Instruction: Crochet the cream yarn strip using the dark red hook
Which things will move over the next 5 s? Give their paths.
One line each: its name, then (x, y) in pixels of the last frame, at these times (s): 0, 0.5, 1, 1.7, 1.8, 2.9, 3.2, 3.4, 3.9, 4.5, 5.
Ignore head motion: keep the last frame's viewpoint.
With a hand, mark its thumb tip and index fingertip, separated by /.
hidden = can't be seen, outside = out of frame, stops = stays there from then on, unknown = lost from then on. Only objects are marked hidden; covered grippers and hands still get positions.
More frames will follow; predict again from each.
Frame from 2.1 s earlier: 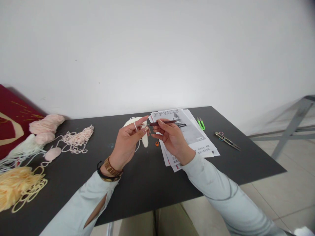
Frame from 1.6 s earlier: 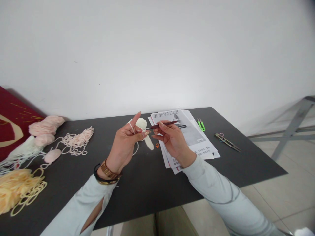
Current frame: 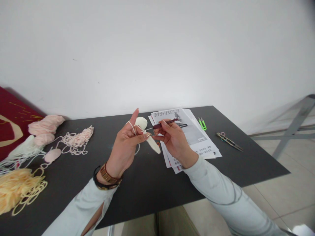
dark red crochet hook: (162, 125) (163, 124) (166, 123) (164, 124) (164, 124) (165, 123) (167, 123) (168, 123) (171, 129) (168, 134) (164, 138)
cream crocheted strip: (153, 144) (154, 145) (153, 143) (150, 141) (151, 142) (153, 144) (152, 143) (152, 143) (151, 138) (147, 133) (144, 131)
left hand: (150, 134)/(138, 111) (150, 133)/(140, 111) (150, 135)/(141, 111) (150, 134)/(145, 117) (150, 133)/(143, 115) (149, 132)/(139, 112) (149, 133)/(138, 112) (148, 132)/(136, 111) (146, 131)/(133, 112) (142, 129)/(124, 111) (140, 130)/(125, 111)
right hand: (162, 121)/(160, 124) (163, 120)/(161, 123) (168, 118)/(166, 120) (165, 119)/(163, 123) (165, 120)/(163, 123) (164, 122)/(164, 122) (164, 121)/(165, 122) (164, 122)/(166, 122) (162, 129)/(164, 129) (159, 134)/(161, 132) (157, 139)/(154, 137)

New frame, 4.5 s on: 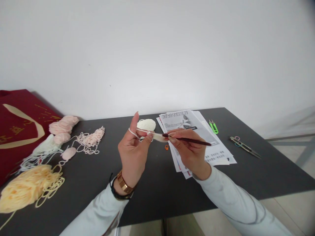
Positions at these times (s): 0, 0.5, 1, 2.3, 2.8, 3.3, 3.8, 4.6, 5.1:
dark red crochet hook: (180, 139) (177, 144) (177, 140) (176, 151) (181, 146) (187, 131) (187, 131) (182, 130) (179, 131)
cream crocheted strip: (158, 137) (155, 136) (155, 136) (161, 133) (159, 135) (163, 142) (164, 154) (165, 153) (167, 152)
left hand: (153, 133)/(135, 114) (151, 133)/(137, 115) (151, 135)/(141, 115) (155, 134)/(133, 110) (154, 133)/(147, 117) (157, 137)/(144, 110) (158, 143)/(152, 114) (160, 142)/(156, 117) (161, 143)/(158, 122)
right hand: (171, 139)/(173, 137) (169, 144)/(166, 142) (169, 141)/(170, 139) (175, 151)/(162, 149) (173, 142)/(169, 142) (178, 132)/(178, 129) (181, 132)/(180, 130) (179, 129)/(178, 127) (175, 130)/(174, 128)

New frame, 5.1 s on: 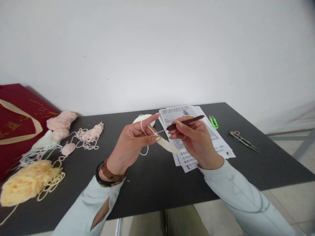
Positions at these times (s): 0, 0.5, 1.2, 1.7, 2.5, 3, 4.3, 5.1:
cream crocheted strip: (168, 146) (168, 151) (162, 161) (159, 164) (164, 162) (159, 146) (151, 171) (159, 144)
left hand: (161, 137)/(159, 116) (160, 138)/(157, 112) (156, 143)/(162, 115) (155, 144)/(162, 116) (158, 142)/(161, 114) (160, 136)/(157, 112) (155, 144)/(164, 116) (161, 141)/(164, 118)
right hand: (177, 123)/(175, 122) (176, 123)/(172, 123) (176, 124)/(173, 122) (178, 125)/(175, 123) (179, 128)/(177, 126) (176, 123)/(173, 122) (182, 128)/(182, 128) (180, 123)/(175, 123)

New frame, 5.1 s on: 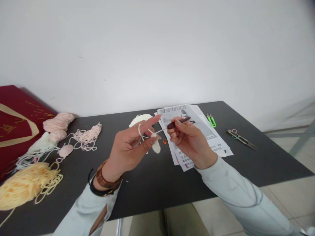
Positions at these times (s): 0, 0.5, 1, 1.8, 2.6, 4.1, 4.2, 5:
dark red crochet hook: (174, 125) (176, 121) (175, 122) (175, 120) (176, 120) (197, 115) (194, 119) (177, 127)
cream crocheted strip: (156, 144) (165, 147) (166, 149) (163, 147) (163, 143) (159, 139) (160, 140) (173, 164)
left hand: (158, 141)/(161, 118) (163, 136)/(159, 117) (165, 138)/(164, 125) (163, 137)/(156, 113) (161, 136)/(148, 108) (156, 129)/(134, 102) (157, 129)/(134, 102) (175, 150)/(164, 117)
right hand: (176, 122)/(172, 122) (176, 119)/(173, 118) (172, 120)/(169, 121) (173, 118)/(170, 119) (175, 118)/(172, 121) (190, 113)/(190, 116) (187, 116)/(187, 118) (163, 132)/(166, 128)

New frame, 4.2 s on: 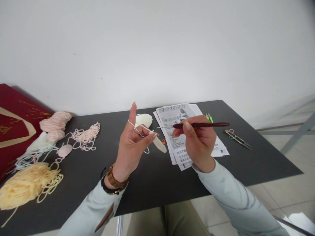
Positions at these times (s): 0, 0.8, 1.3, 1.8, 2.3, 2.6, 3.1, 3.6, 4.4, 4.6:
dark red crochet hook: (193, 125) (176, 130) (178, 134) (179, 125) (197, 136) (200, 140) (201, 140) (199, 138) (187, 132) (185, 130)
cream crocheted strip: (159, 144) (172, 167) (173, 169) (170, 161) (164, 151) (165, 151) (165, 152) (165, 152) (166, 154) (165, 155)
left hand: (156, 134)/(132, 105) (173, 153)/(164, 120) (174, 155)/(166, 121) (170, 148)/(159, 117) (159, 138)/(156, 134) (160, 138)/(157, 135) stops
right hand: (186, 122)/(186, 123) (162, 136)/(165, 131) (162, 134)/(167, 134) (170, 125)/(168, 116) (194, 133)/(191, 133) (193, 137)/(194, 137) (193, 138)/(195, 138) (190, 135)/(192, 136) (185, 128)/(185, 132) (184, 124)/(185, 130)

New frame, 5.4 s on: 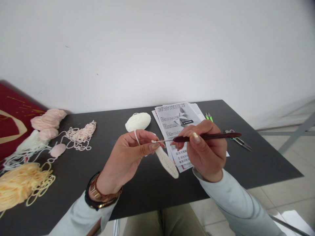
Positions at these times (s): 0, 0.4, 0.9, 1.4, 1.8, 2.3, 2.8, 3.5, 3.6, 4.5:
dark red crochet hook: (197, 138) (200, 143) (196, 144) (193, 144) (186, 135) (176, 129) (172, 130) (169, 130) (169, 132) (190, 130)
cream crocheted strip: (167, 162) (167, 157) (166, 152) (166, 155) (165, 152) (163, 149) (161, 148) (159, 148) (161, 144) (182, 144)
left hand: (159, 143)/(156, 140) (159, 141)/(155, 138) (158, 139)/(154, 138) (159, 141)/(154, 138) (158, 139)/(154, 137) (156, 138)/(152, 136) (152, 136)/(136, 106) (155, 137)/(135, 105) (155, 136)/(133, 106) (69, 108)/(90, 107)

